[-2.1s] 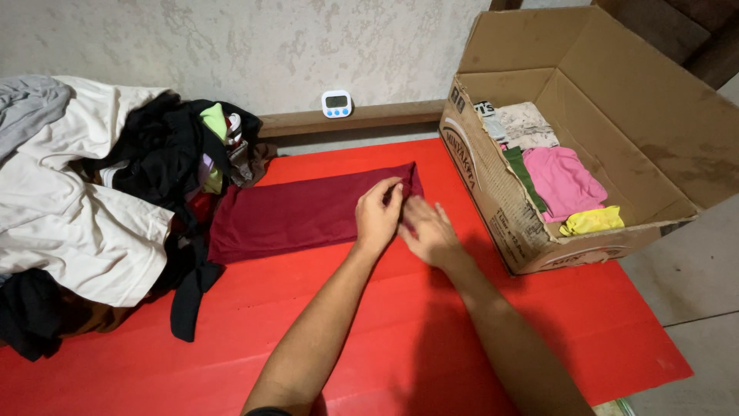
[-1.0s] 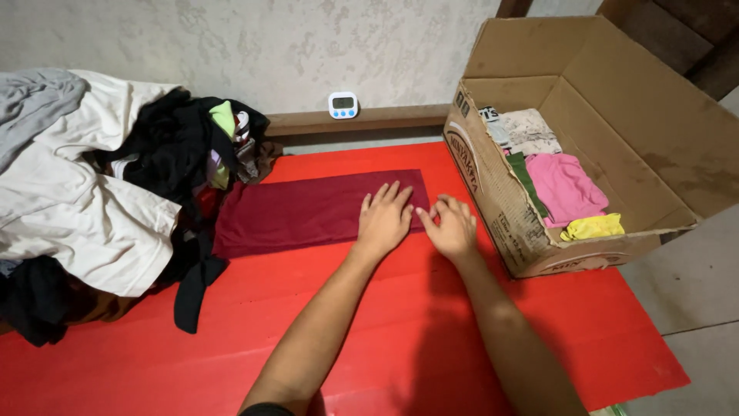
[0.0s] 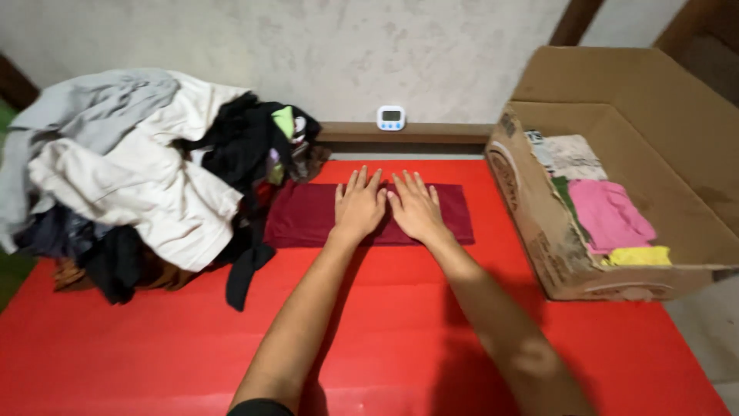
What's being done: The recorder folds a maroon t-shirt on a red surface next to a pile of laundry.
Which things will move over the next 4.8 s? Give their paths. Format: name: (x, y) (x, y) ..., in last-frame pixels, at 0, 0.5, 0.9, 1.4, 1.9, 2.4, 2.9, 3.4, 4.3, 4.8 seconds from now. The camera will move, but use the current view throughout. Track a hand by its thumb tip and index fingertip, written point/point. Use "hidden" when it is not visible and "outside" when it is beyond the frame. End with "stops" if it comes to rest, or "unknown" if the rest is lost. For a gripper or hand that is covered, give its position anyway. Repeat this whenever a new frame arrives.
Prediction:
left hand: (383, 192)/(377, 170) (333, 205)/(310, 179) (338, 210)/(315, 183) (335, 211)/(310, 185) (315, 209)/(308, 185) (315, 211)/(300, 187) (373, 206)/(362, 180) (378, 217)/(365, 192) (447, 220)/(439, 193) (407, 207)/(394, 182)
right hand: (391, 194)/(398, 173) (382, 208)/(400, 185) (400, 206)/(415, 181) (433, 204)/(450, 181) (323, 205)/(322, 183) (322, 212)/(325, 189) (379, 207)/(381, 184) (386, 214)/(394, 191) (453, 212)/(458, 191) (466, 193)/(482, 180)

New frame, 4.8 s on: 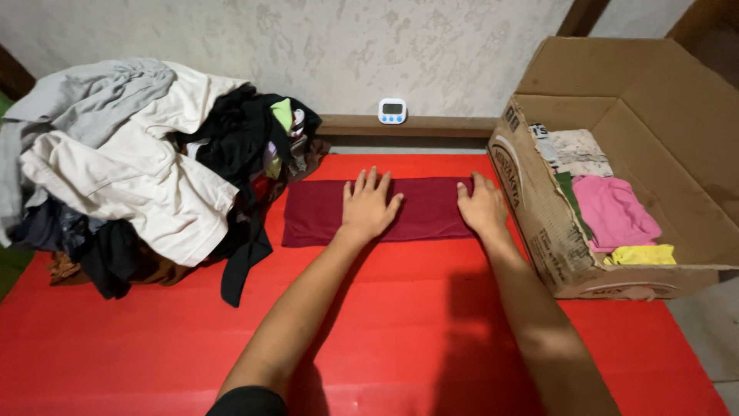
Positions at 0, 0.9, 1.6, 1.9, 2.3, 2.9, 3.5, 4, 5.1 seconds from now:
maroon t-shirt: (387, 210) (382, 212) (373, 209) (363, 206) (356, 207) (351, 208) (341, 211) stops
left hand: (399, 198)/(386, 173) (474, 176)/(480, 175) (431, 160)/(438, 156) (386, 166)/(395, 161) (376, 169)/(377, 163) (368, 182)/(345, 174) (351, 199)/(349, 188) (359, 203)/(359, 181) (350, 205)/(338, 184)
right hand: (459, 183)/(475, 170) (474, 209)/(496, 207) (439, 207)/(452, 202) (416, 220)/(422, 206) (385, 229)/(387, 216) (400, 189)/(398, 175) (368, 204)/(378, 183) (386, 194)/(394, 176) (372, 196)/(381, 174)

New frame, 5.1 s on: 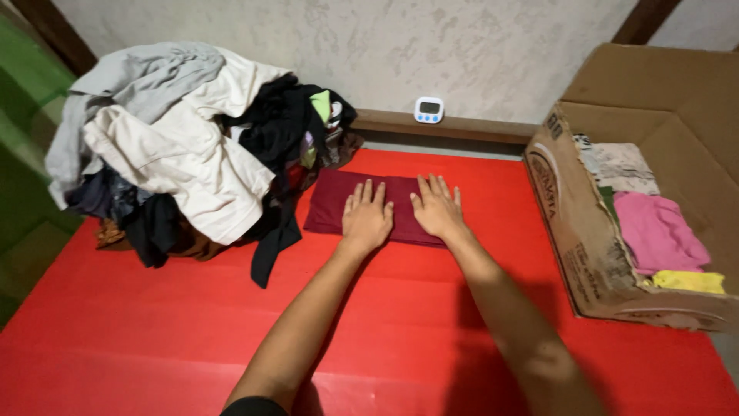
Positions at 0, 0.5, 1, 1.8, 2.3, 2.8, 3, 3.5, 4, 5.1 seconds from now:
maroon t-shirt: (379, 208) (369, 207) (371, 206) (406, 200) (417, 203) stops
left hand: (390, 203)/(380, 181) (317, 210)/(293, 198) (319, 209)/(298, 190) (425, 218)/(425, 210) (444, 232)/(444, 223) (403, 175)/(407, 167) (412, 182)/(410, 167) (418, 199)/(407, 173) (385, 178)/(373, 180) (414, 196)/(409, 177)
right hand: (412, 197)/(422, 176) (308, 179)/(317, 172) (305, 186)/(319, 175) (423, 170)/(434, 172) (445, 184)/(449, 187) (435, 163)/(441, 148) (415, 172)/(420, 159) (425, 195)/(434, 177) (458, 176)/(464, 166) (413, 189)/(416, 174)

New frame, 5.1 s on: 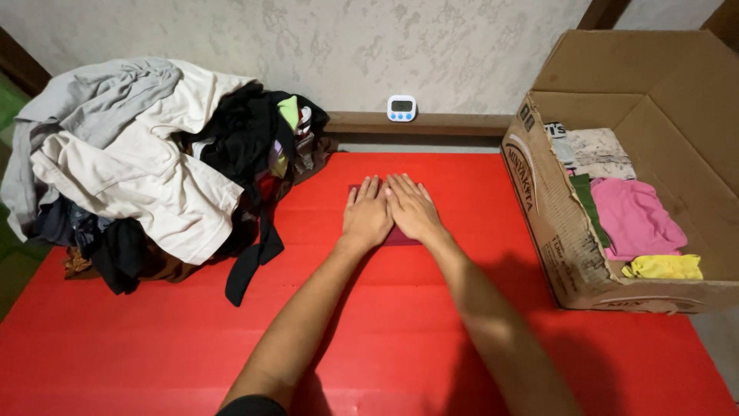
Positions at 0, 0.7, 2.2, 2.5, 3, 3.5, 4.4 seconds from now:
maroon t-shirt: (387, 214) (387, 214) (377, 193) (380, 198) (390, 216) (390, 216) (393, 224)
left hand: (390, 200)/(384, 180) (380, 212)/(367, 187) (345, 163)/(345, 152) (342, 159)/(340, 151) (382, 195)/(375, 171) (388, 209)/(382, 187) (368, 245)/(352, 190)
right hand: (389, 192)/(391, 176) (406, 202)/(410, 183) (365, 191)/(377, 172) (407, 191)/(400, 179) (398, 181)/(405, 162) (390, 202)/(393, 183) (388, 203)/(408, 193)

